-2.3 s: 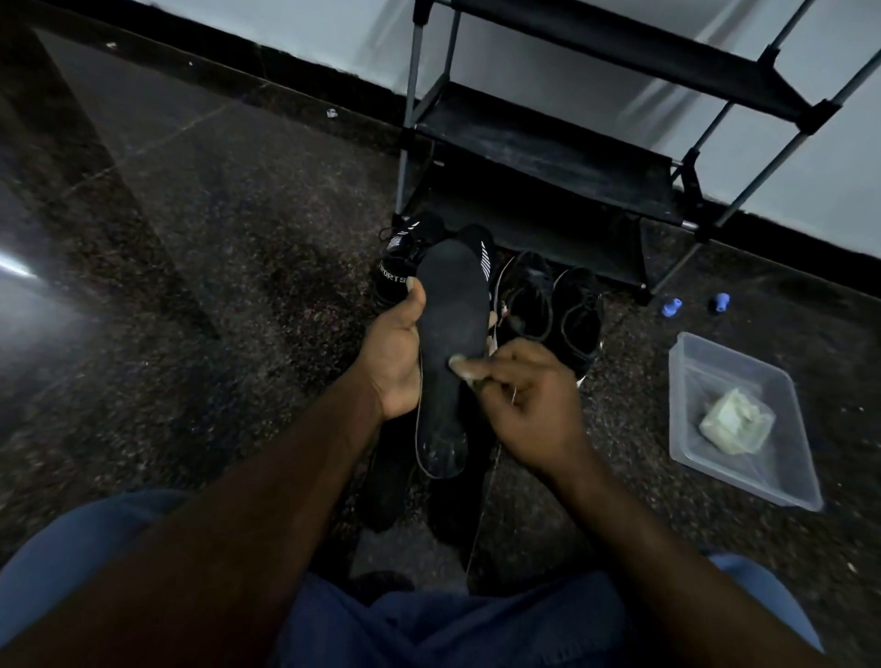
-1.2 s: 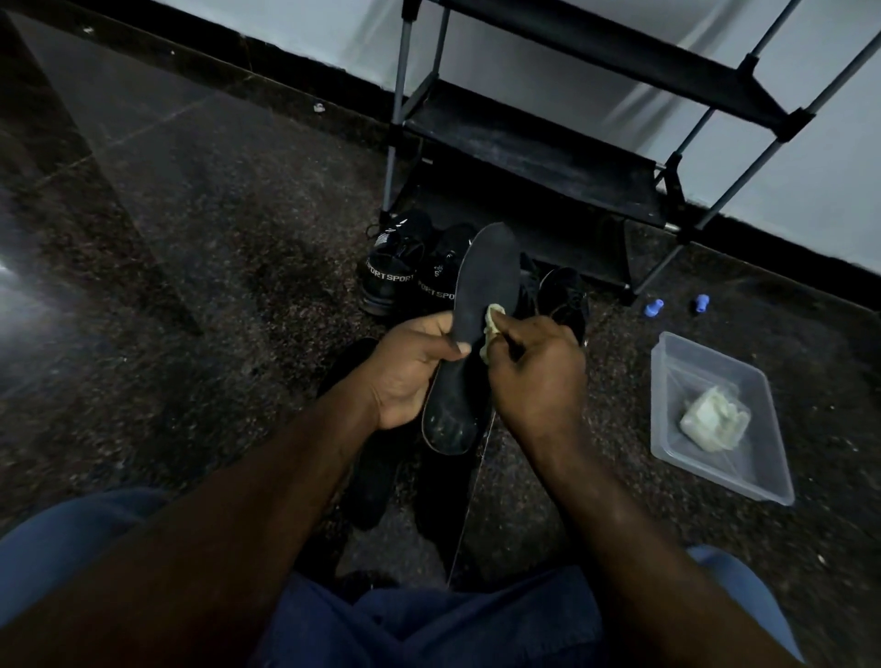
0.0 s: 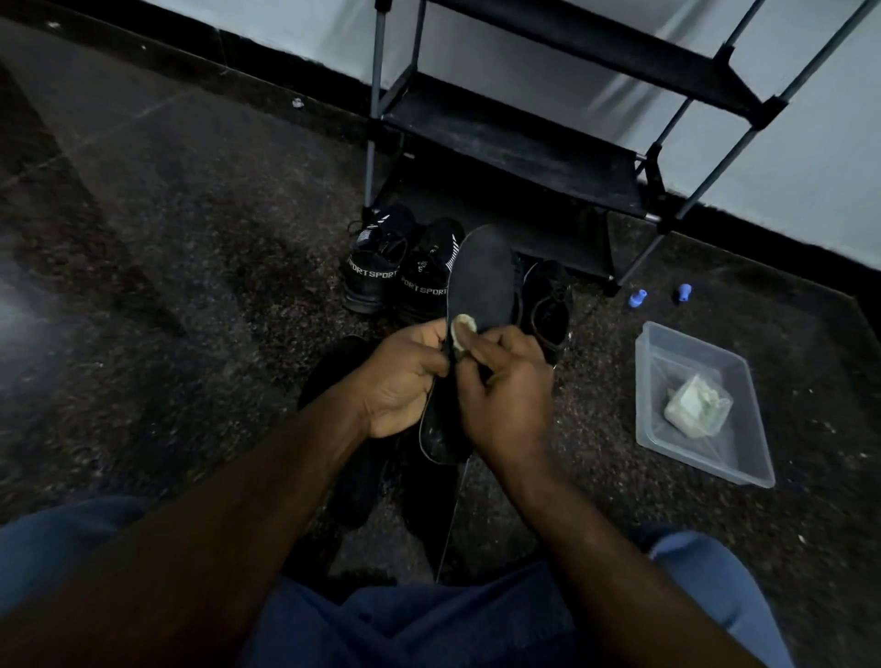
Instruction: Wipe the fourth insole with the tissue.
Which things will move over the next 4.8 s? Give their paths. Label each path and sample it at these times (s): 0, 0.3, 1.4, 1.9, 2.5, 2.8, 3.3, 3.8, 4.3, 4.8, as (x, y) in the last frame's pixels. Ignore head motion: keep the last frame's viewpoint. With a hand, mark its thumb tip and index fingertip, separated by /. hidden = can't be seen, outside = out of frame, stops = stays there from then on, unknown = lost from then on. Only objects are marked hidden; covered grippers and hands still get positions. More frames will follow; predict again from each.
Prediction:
black insole: (469, 310) (461, 333) (475, 285) (467, 303) (470, 299) (457, 310) (447, 296) (436, 284) (437, 286) (429, 283)
pale green tissue: (463, 329) (490, 324) (496, 359) (477, 323) (464, 325) (418, 383) (406, 380) (417, 370) (402, 375) (404, 369)
left hand: (457, 378)/(496, 340) (451, 367)/(481, 329) (447, 344)/(469, 319) (454, 328)/(474, 321) (451, 323)/(473, 321) (438, 318)/(458, 320) (423, 313)/(445, 314) (408, 302)/(442, 304) (410, 299)/(457, 307) (403, 296)/(449, 303)
right hand: (469, 349)/(453, 323) (499, 347)/(489, 322) (499, 357)/(491, 353) (485, 346)/(474, 324) (478, 348)/(467, 336) (435, 387)/(413, 375) (423, 397)/(397, 382) (435, 387)/(417, 367) (413, 393)/(399, 374) (419, 386)/(404, 367)

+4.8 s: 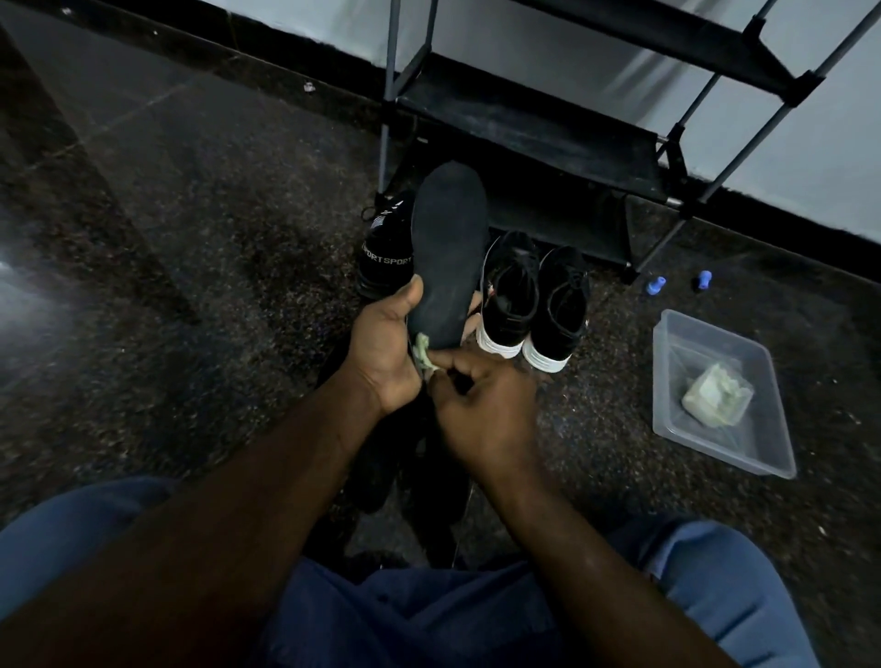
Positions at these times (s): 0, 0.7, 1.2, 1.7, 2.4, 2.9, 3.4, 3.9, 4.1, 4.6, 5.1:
black insole: (447, 269) (451, 263) (445, 262) (462, 326) (488, 314) (487, 302) (492, 313) (483, 309) (494, 319) (480, 306) (489, 311)
pale green tissue: (423, 355) (459, 324) (492, 346) (499, 341) (495, 354) (493, 356) (508, 354) (509, 342) (519, 349) (497, 359) (521, 352)
left hand: (421, 282)/(467, 289) (430, 273)/(460, 279) (425, 278)/(454, 273) (447, 325)/(476, 311) (495, 340)/(489, 345) (477, 319)/(473, 333) (479, 340)/(481, 345) (469, 328)/(469, 338) (484, 345)/(481, 354) (468, 326)/(471, 335) (477, 333)/(481, 339)
right hand: (438, 372)/(422, 353) (466, 328)/(459, 312) (506, 350)/(495, 336) (505, 345)/(503, 341) (516, 335)/(513, 332) (514, 345)/(520, 353) (529, 340)/(526, 339) (542, 339)/(528, 335) (545, 337)/(526, 339) (526, 369)/(525, 361) (553, 326)/(549, 333)

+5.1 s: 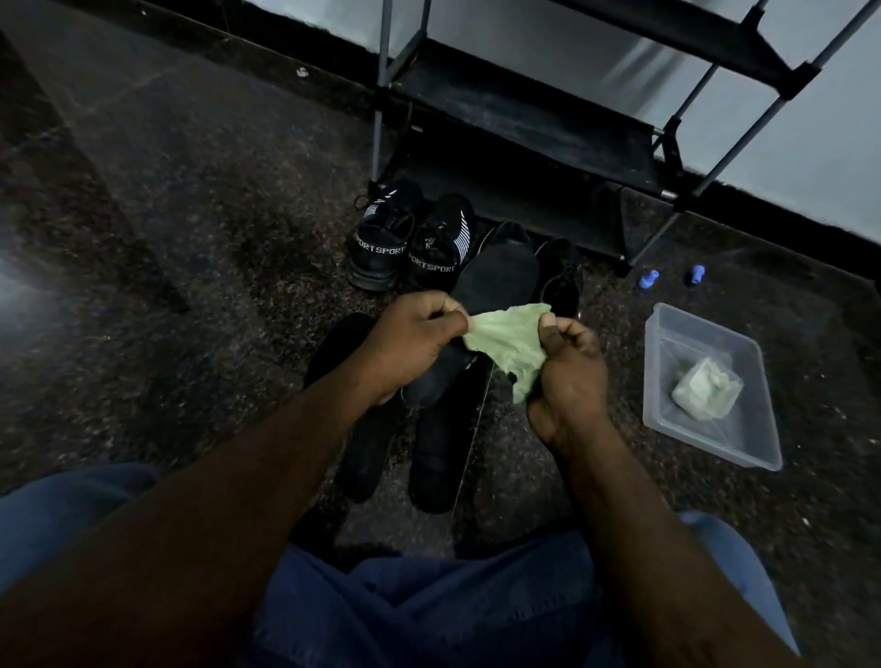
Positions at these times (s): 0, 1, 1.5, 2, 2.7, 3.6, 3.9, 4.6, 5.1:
black insole: (480, 300) (489, 304) (450, 277) (440, 301) (429, 366) (468, 318) (468, 317) (456, 322) (450, 328)
pale green tissue: (512, 342) (515, 348) (517, 321) (509, 318) (494, 327) (537, 317) (527, 308) (482, 302) (468, 271)
left hand: (468, 323)/(472, 329) (507, 341)/(493, 345) (452, 303)/(459, 304) (421, 291)/(440, 291) (449, 335)/(458, 334) (467, 346)/(436, 255) (476, 345)/(485, 315) (457, 280)/(498, 295) (428, 261)/(484, 278)
right hand: (544, 316)/(540, 323) (528, 309)/(532, 294) (562, 313)/(564, 286) (565, 326)/(559, 304) (523, 325)/(504, 313) (537, 322)/(547, 300) (520, 314)/(536, 279) (496, 326)/(483, 293) (478, 280)/(471, 272)

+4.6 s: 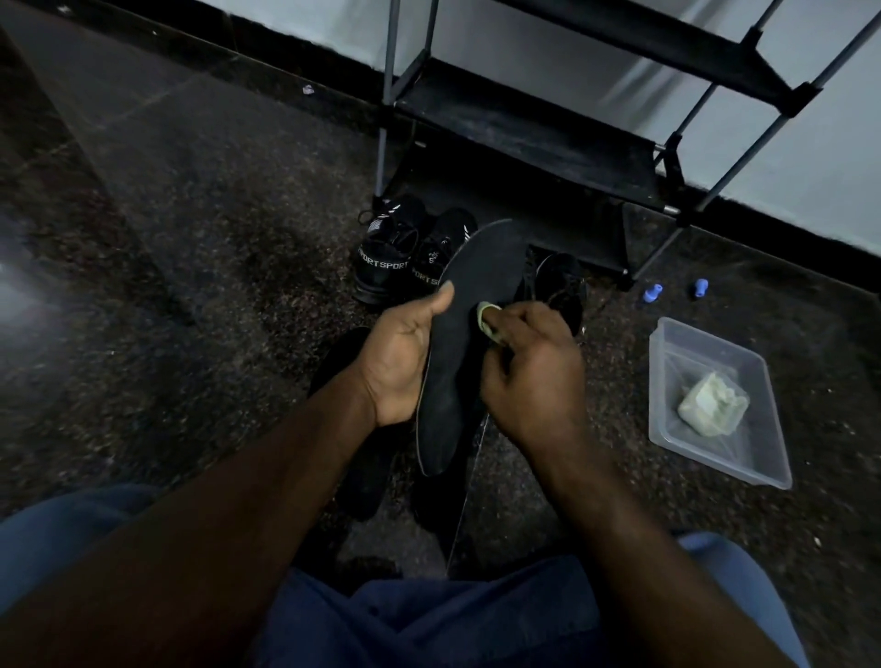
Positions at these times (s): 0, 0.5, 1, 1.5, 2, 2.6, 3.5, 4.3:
black insole: (461, 340) (455, 346) (446, 342) (450, 370) (446, 337) (453, 340) (452, 330) (447, 325)
pale green tissue: (487, 320) (474, 289) (453, 283) (465, 270) (452, 319) (442, 361) (487, 328) hidden
left hand: (462, 298)/(503, 312) (433, 278)/(489, 295) (430, 284)/(477, 302) (436, 290)/(489, 306) (408, 273)/(477, 299) (416, 274)/(474, 301) (418, 265)/(475, 290) (405, 255)/(477, 277)
right hand: (502, 344)/(489, 311) (483, 298)/(476, 290) (455, 305)/(449, 284) (464, 300)/(464, 269) (462, 366)/(452, 319) (460, 410)/(427, 366) (515, 332)/(490, 287) (459, 384)/(453, 372)

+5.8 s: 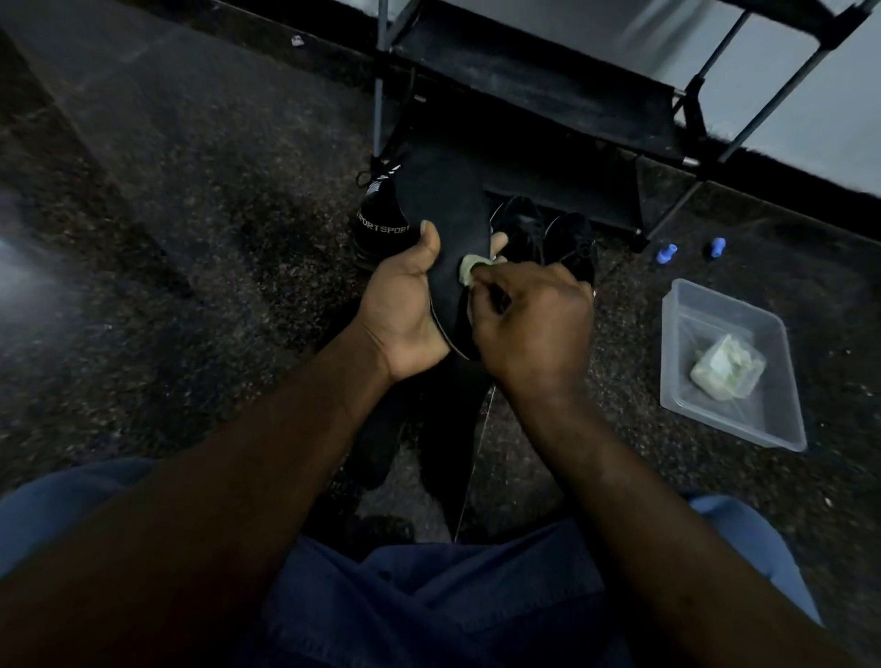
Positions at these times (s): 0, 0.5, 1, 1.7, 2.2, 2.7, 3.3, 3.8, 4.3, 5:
black insole: (453, 245) (454, 244) (449, 228) (444, 225) (447, 248) (450, 242) (451, 251) (462, 254) (455, 240) (447, 255)
pale green tissue: (472, 267) (457, 295) (452, 294) (449, 268) (470, 255) (461, 275) (476, 269) (494, 254) (495, 276) (492, 289)
left hand: (431, 222)/(493, 246) (430, 223)/(487, 241) (423, 226)/(472, 238) (429, 221)/(479, 242) (432, 227)/(494, 252) (429, 229)/(490, 256) (430, 234)/(493, 255) (449, 244)/(501, 268) (436, 234)/(490, 250) (425, 230)/(490, 248)
right hand: (483, 283)/(476, 276) (465, 308)/(465, 313) (457, 322)/(442, 297) (451, 299)/(442, 277) (479, 299)/(467, 254) (476, 317)/(460, 276) (489, 322)/(473, 274) (508, 300)/(487, 253) (501, 330)/(484, 282) (502, 343)/(483, 289)

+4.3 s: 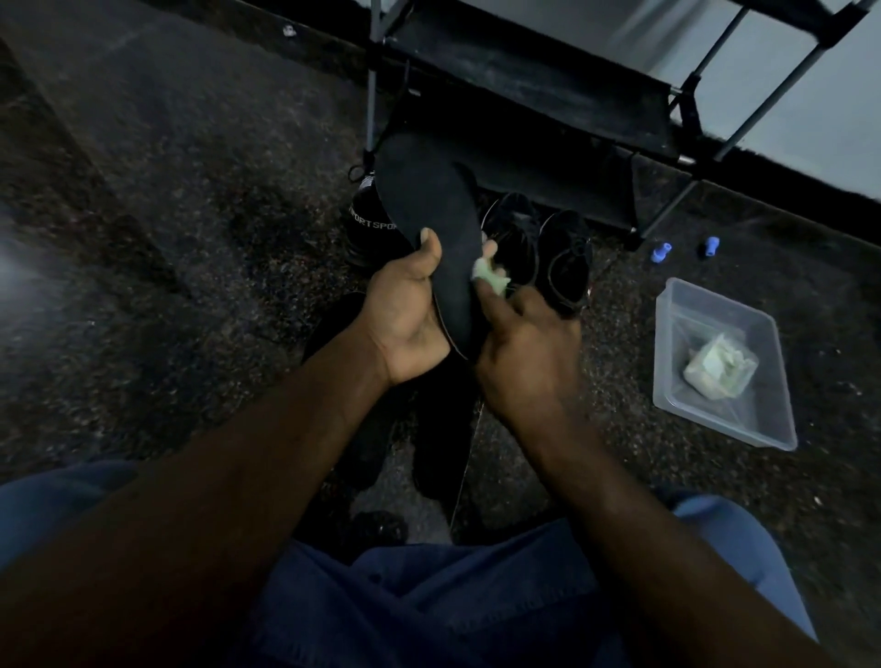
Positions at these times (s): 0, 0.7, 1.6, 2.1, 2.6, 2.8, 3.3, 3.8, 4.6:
black insole: (447, 237) (439, 252) (455, 277) (446, 252) (460, 266) (475, 262) (436, 268) (446, 273) (506, 393)
pale green tissue: (489, 274) (485, 287) (481, 269) (447, 306) (448, 311) (463, 292) (448, 335) (484, 380) (576, 398)
left hand: (428, 231)/(484, 247) (417, 226)/(484, 246) (464, 247)/(494, 252) (427, 214)/(487, 229) (432, 229)/(486, 254) (449, 238)/(499, 265) (404, 233)/(467, 241) (420, 235)/(473, 244) (517, 432)/(498, 394)
right hand: (494, 329)/(477, 280) (495, 342)/(476, 287) (501, 315)/(484, 264) (472, 361)/(444, 297) (471, 377)/(444, 307) (462, 354)/(442, 283) (459, 410)/(438, 333) (502, 411)/(475, 353) (598, 388)/(584, 362)

